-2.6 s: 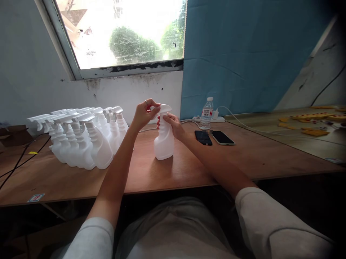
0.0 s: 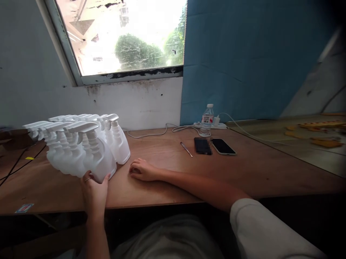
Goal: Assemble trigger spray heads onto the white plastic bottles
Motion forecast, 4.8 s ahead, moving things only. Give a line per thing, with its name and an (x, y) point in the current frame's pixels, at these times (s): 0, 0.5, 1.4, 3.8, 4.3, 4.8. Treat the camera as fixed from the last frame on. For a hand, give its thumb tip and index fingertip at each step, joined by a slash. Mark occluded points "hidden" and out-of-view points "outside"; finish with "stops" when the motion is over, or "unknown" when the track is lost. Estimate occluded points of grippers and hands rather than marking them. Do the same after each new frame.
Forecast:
white plastic bottle body: (121, 145) (121, 145) (121, 145) (121, 145) (121, 145) (144, 144)
white trigger spray head: (112, 118) (112, 118) (112, 118) (112, 118) (112, 118) (147, 124)
left hand: (109, 172)/(92, 170) (108, 198)/(115, 192) (107, 200)/(115, 193) unknown
right hand: (132, 175)/(131, 173) (144, 174)/(141, 175) (143, 174)/(140, 175) (138, 167)/(137, 166) (127, 142)/(129, 138) unknown

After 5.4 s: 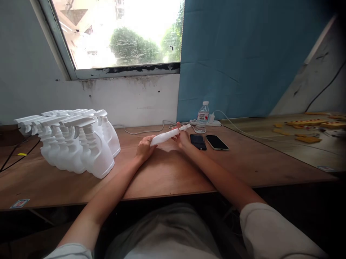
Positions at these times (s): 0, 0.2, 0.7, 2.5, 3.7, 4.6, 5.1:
white plastic bottle body: (164, 137) (163, 138) (158, 145) (159, 115) stops
white trigger spray head: (185, 127) (185, 126) (182, 126) (172, 126) (157, 129) stops
small screwdriver: hidden hidden hidden hidden (179, 143) (170, 136) (170, 140)
left hand: (156, 146)/(156, 136) (157, 144)/(155, 137) (150, 139)/(157, 141) (163, 121)/(158, 120) (157, 127)/(158, 130) (159, 128)/(157, 132) (162, 129)/(159, 132)
right hand: (177, 123)/(176, 128) (176, 125)/(175, 127) (175, 124)/(172, 129) (174, 131)/(172, 138) (180, 140)/(183, 141) (167, 134)/(166, 135) (167, 137)/(165, 138)

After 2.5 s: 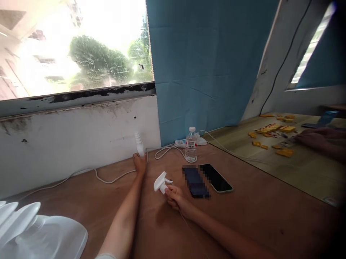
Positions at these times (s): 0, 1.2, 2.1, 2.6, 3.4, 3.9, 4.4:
white trigger spray head: (161, 183) (140, 185) (139, 181) (142, 180) (141, 183) (139, 182) (138, 182)
small screwdriver: hidden (171, 189) (159, 191) (160, 195) (159, 198) (157, 199) (156, 201)
thin clear dip tube: (187, 222) (176, 216) stops
left hand: (145, 153)/(139, 152) (139, 179)/(141, 179) (143, 175)/(141, 177) (147, 175)/(144, 178) (149, 178)/(144, 179) (145, 178)/(141, 179) (144, 177)/(140, 179)
right hand: (165, 187)/(163, 192) (173, 187)/(177, 187) (157, 192)/(154, 193) (157, 195)/(153, 196) (155, 198)/(150, 199) (153, 199)/(148, 200) (153, 203)/(146, 200)

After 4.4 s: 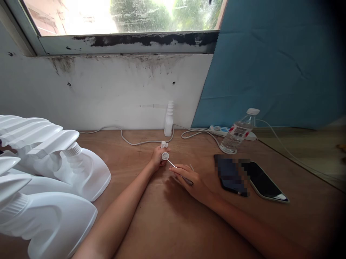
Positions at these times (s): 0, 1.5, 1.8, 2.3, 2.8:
white trigger spray head: (165, 150) (154, 132) (159, 132) (158, 135) (154, 137)
small screwdriver: (182, 175) (154, 245) (175, 189) (171, 197) (190, 173)
left hand: (171, 149)/(165, 150) (156, 136)/(153, 132) (156, 135)/(157, 129) (155, 138)/(157, 133) (154, 161)/(159, 156)
right hand: (178, 175)/(170, 170) outside/(166, 257) (184, 204)/(175, 199) (185, 209)/(175, 208) (188, 190)/(180, 180)

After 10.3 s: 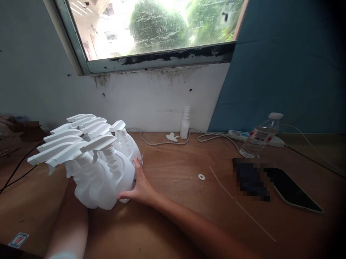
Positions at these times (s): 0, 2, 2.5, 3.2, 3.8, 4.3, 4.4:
white trigger spray bottle: hidden (107, 184) (107, 184) (107, 184) (150, 194) (229, 160) (256, 151)
small screwdriver: hidden (149, 147) (149, 154) (167, 170) (200, 159) (287, 138) (328, 126)
bunch of white spray bottles: hidden (120, 138) (118, 140) (127, 146) stops

